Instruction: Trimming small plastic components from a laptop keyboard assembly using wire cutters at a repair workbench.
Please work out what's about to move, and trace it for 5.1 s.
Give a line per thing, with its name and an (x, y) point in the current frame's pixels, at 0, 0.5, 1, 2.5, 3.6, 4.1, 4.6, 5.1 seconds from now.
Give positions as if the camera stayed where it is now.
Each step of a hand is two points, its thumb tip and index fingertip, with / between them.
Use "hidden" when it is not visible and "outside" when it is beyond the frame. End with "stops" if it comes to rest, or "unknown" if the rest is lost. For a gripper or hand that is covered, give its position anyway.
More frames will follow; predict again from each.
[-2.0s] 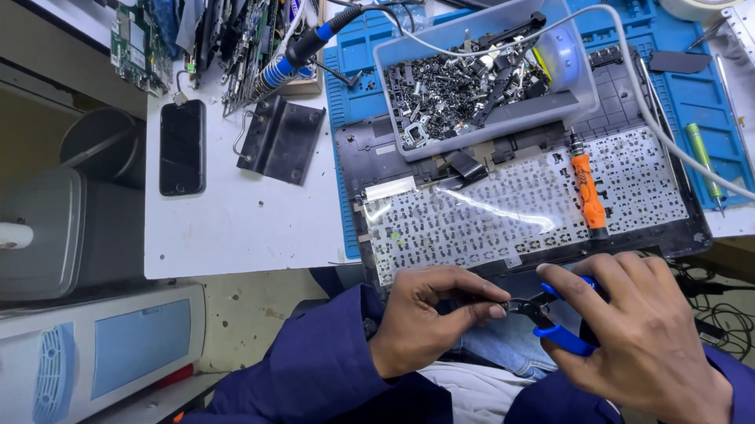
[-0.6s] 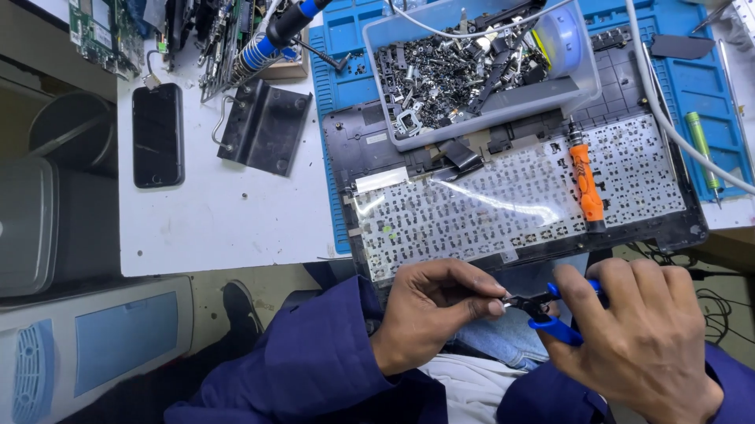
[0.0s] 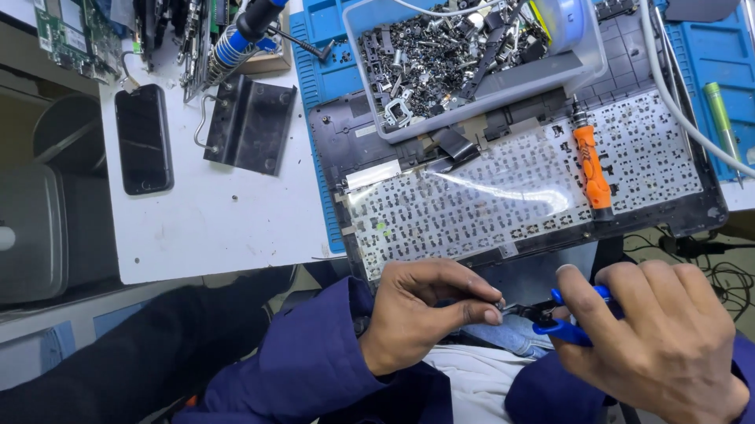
left hand: (499, 312)/(495, 295) (503, 323)/(497, 301) (500, 318)/(494, 301) (494, 296)/(504, 283) (493, 303)/(500, 288) stops
right hand: (559, 308)/(569, 278) (563, 311)/(572, 276) (563, 324)/(572, 279) (565, 322)/(576, 277) (539, 332)/(551, 272) (544, 319)/(559, 283) (559, 322)/(561, 290) (553, 321)/(564, 293)

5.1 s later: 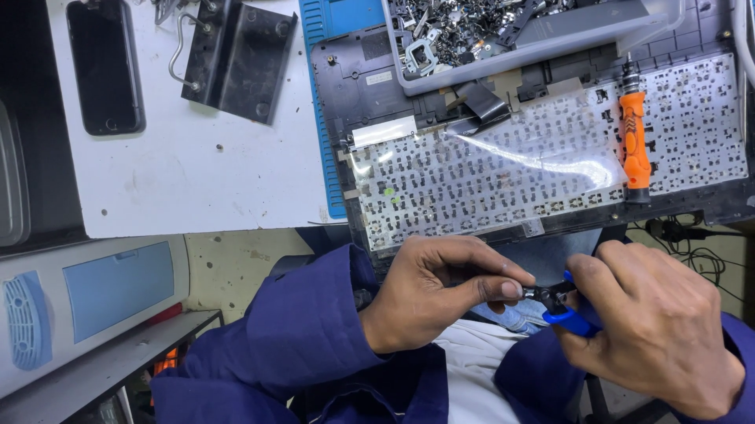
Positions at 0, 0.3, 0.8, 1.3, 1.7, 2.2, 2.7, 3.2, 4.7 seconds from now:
blue-handled wire cutters: (563, 300) (563, 302) (574, 305) (570, 314) (580, 313) stops
left hand: (521, 290)/(525, 276) (521, 293)/(528, 275) (514, 283)/(528, 272) (520, 285)/(529, 269) (529, 299)/(530, 281) stops
right hand: (568, 304)/(584, 277) (549, 315)/(575, 266) (559, 321)/(573, 254) (552, 331)/(563, 265) (579, 312)/(601, 266) (576, 323)/(598, 267) (580, 322)/(600, 270) (579, 330)/(599, 277) (586, 327)/(601, 274)

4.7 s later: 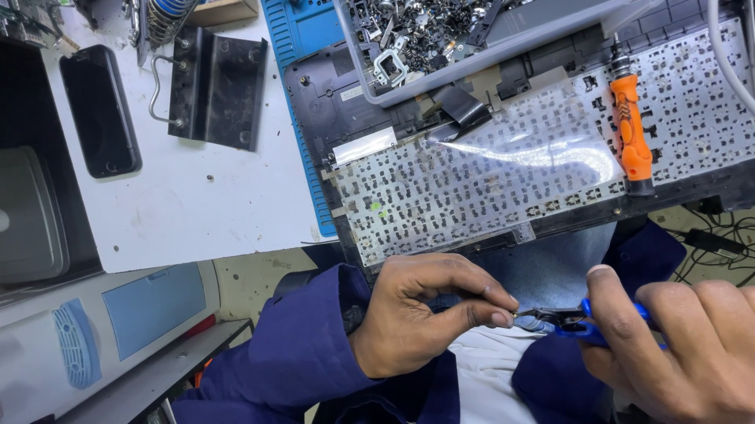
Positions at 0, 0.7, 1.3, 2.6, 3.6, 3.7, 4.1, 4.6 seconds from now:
left hand: (513, 313)/(508, 302) (513, 311)/(509, 303) (514, 316)/(509, 304) (508, 300)/(508, 292) stops
right hand: (584, 335)/(600, 276) (588, 329)/(602, 281) (586, 326)/(600, 272) (588, 315)/(602, 264) (592, 296)/(599, 261) (590, 302)/(600, 265) (593, 310)/(602, 264) (602, 320)/(606, 271)

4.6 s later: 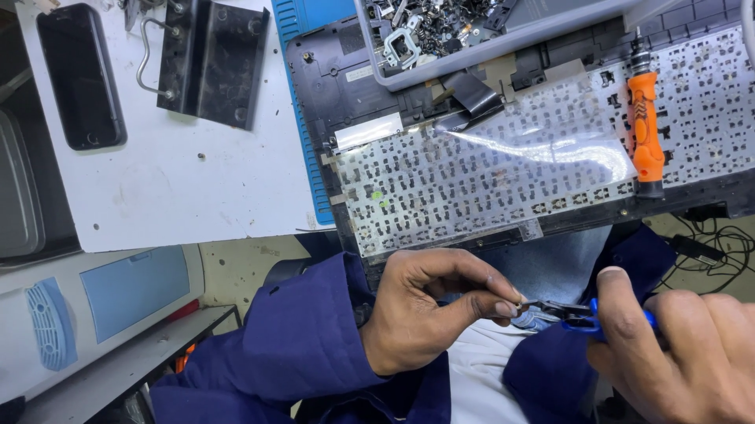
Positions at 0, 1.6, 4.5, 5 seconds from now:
blue-handled wire cutters: (585, 318) (574, 284) (576, 301) (572, 296)
small plastic and metal component: (520, 307) (503, 336) hidden hidden
left hand: (514, 300)/(511, 295) (495, 337)/(503, 317) unknown
right hand: (606, 325)/(611, 275) (564, 295)/(585, 241) (545, 313)/(576, 239) (544, 316)/(572, 232)

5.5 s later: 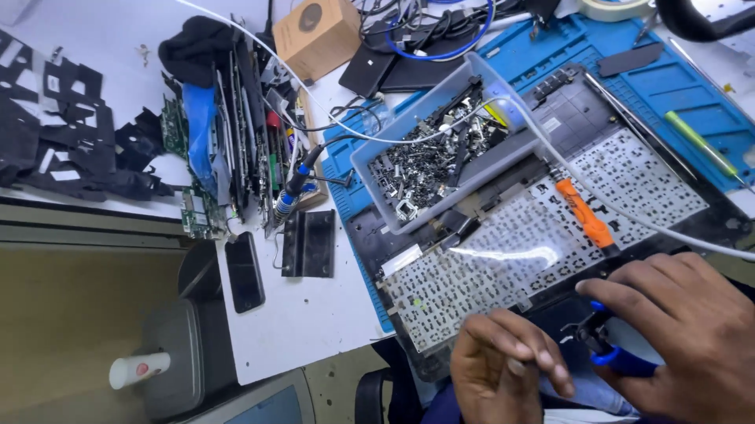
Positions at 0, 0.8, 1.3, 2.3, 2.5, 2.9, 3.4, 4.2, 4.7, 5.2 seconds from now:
blue-handled wire cutters: (602, 336) (609, 356) (608, 351) (612, 351) (611, 348) (613, 349) (613, 358) (616, 360) (618, 354) (608, 357)
left hand: (519, 356)/(524, 356) (547, 339)/(553, 341) (545, 339)/(549, 340) (556, 348)/(548, 347) (553, 341)/(549, 340) (543, 335)/(554, 329) (551, 344)/(563, 339) (553, 346)/(558, 341) (551, 345)/(560, 339) (546, 348)/(551, 340)
right hand: (585, 351)/(581, 287) (604, 350)/(603, 300) (613, 350)/(598, 296) (627, 326)/(617, 315) (628, 327)/(624, 316) (637, 352)/(610, 300) (633, 362)/(611, 308) (655, 366)/(618, 329) (654, 359)/(627, 327) (638, 389)/(599, 319)

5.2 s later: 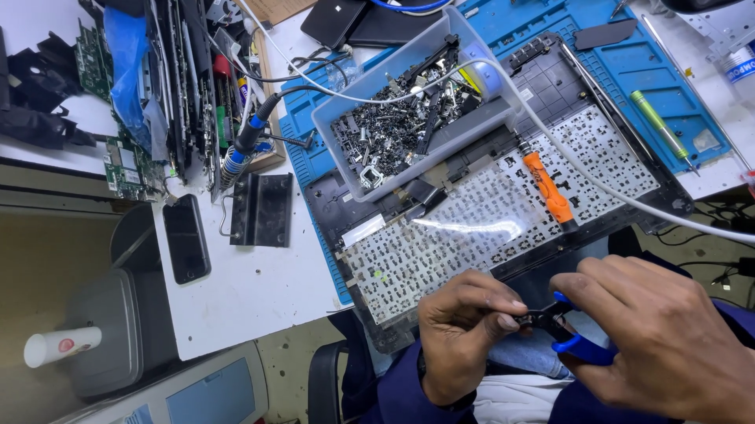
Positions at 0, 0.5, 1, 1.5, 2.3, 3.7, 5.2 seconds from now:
right hand: (585, 352)/(557, 288) (581, 351)/(560, 307) (594, 342)/(569, 302) (592, 327)/(578, 280) (591, 311)/(579, 292) (586, 312)/(579, 287) (571, 338)/(565, 275)

